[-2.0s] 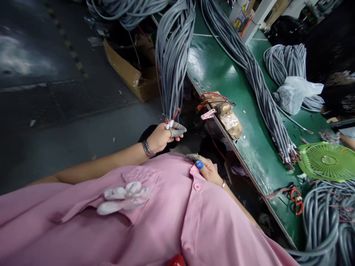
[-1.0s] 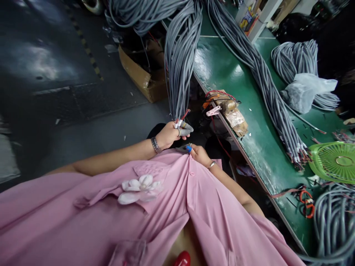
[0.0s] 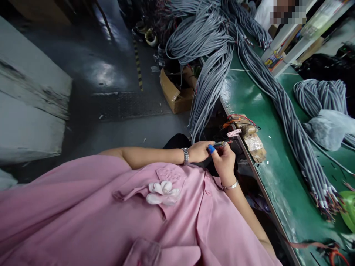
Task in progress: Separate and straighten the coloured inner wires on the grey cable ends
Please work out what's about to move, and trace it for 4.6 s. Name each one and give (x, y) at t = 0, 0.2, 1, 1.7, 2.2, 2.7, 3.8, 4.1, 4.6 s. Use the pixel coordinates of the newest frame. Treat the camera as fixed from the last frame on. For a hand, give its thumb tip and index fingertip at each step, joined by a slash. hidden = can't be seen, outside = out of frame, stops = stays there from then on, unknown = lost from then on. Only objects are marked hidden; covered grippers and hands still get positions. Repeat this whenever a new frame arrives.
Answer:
grey cable ends with coloured inner wires: (212, 148) (212, 147) (196, 138) (213, 148) (208, 143) stops
left hand: (211, 151)/(216, 151) (211, 157)/(216, 153) (200, 140)/(201, 147) (217, 157)/(212, 158) (212, 146)/(208, 149) (214, 148)/(210, 150) stops
right hand: (212, 147)/(214, 148) (215, 149)/(215, 148) (216, 156)/(214, 155) (219, 148)/(218, 150) (218, 145)/(216, 145) stops

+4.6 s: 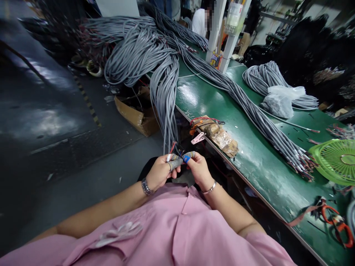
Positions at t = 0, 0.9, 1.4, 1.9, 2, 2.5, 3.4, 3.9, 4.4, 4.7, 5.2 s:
grey cable ends with coloured inner wires: (176, 158) (181, 148) stops
left hand: (183, 162)/(179, 166) (188, 154)/(186, 158) (188, 152)/(189, 155) (188, 154)/(186, 157) (188, 155)/(186, 158) (189, 150)/(188, 153) (188, 151)/(187, 153) (188, 150)/(187, 154) (189, 149)/(188, 153) (189, 149)/(188, 153) (187, 150)/(184, 155)
right hand: (184, 157)/(185, 159) (204, 138)/(195, 142) (206, 136)/(199, 139) (207, 136)/(197, 139) (205, 137)/(196, 138) (206, 137)/(196, 139) (209, 135)/(197, 136) (208, 138)/(198, 141) (206, 134)/(197, 136) stops

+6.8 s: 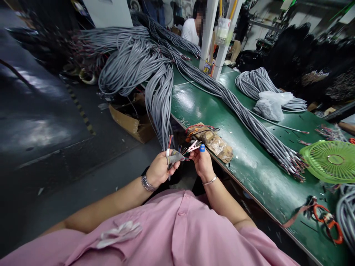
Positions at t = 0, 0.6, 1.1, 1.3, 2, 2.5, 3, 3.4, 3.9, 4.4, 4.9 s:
grey cable ends with coloured inner wires: (176, 155) (177, 155) (177, 156) (175, 157) (177, 157) (175, 157) (177, 157) (175, 157) (177, 163) (176, 162) (179, 167)
left hand: (181, 156)/(179, 160) (182, 157)/(181, 160) (182, 158)/(180, 162) (180, 159)/(178, 162) (182, 158)/(180, 161) (181, 157)/(178, 161) (182, 157)/(179, 160) (180, 158)/(178, 162) (181, 166)/(179, 170) (183, 165)/(180, 170) (185, 171)/(184, 175)
right hand: (202, 145)/(193, 147) (200, 144)/(191, 145) (202, 142)/(192, 145) (201, 144)/(193, 145) (202, 144)/(193, 145) (202, 146)/(195, 149) (199, 143)/(193, 146) (203, 145)/(192, 149) (185, 163)/(187, 162) (188, 164)/(187, 162) (183, 164)/(185, 164)

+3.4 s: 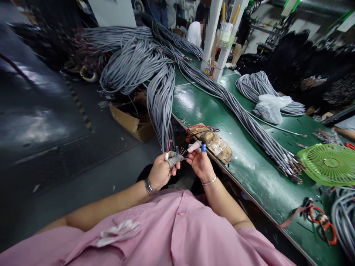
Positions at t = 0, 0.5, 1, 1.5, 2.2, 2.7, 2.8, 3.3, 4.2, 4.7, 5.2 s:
grey cable ends with coloured inner wires: (175, 157) (177, 162) (176, 161) (179, 166) (176, 164) (174, 161) (174, 161) (175, 159) (180, 156) (178, 157) (180, 155)
left hand: (181, 158)/(178, 161) (181, 165)/(179, 169) (183, 164)/(180, 169) (185, 171)/(183, 174) (180, 167)/(178, 170) (180, 162)/(177, 166) (179, 162)/(177, 165) (180, 160)/(180, 163) (187, 158)/(185, 161) (184, 159)/(181, 163) (188, 156)/(186, 160)
right hand: (203, 145)/(192, 149) (186, 162)/(187, 162) (188, 164)/(187, 161) (183, 163)/(185, 163) (181, 161)/(182, 161) (183, 159)/(184, 161) (183, 159)/(184, 161) (203, 148)/(193, 152) (203, 142)/(192, 145) (201, 144)/(193, 146) (200, 144)/(194, 146)

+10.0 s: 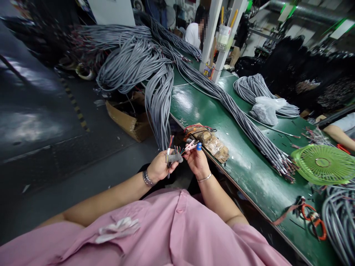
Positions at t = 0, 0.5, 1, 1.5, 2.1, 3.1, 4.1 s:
right hand: (198, 144)/(190, 144) (197, 142)/(191, 143) (197, 143)/(191, 143) (198, 143)/(191, 145) (200, 146)/(191, 148) (200, 145)/(191, 146) (200, 150)/(192, 153)

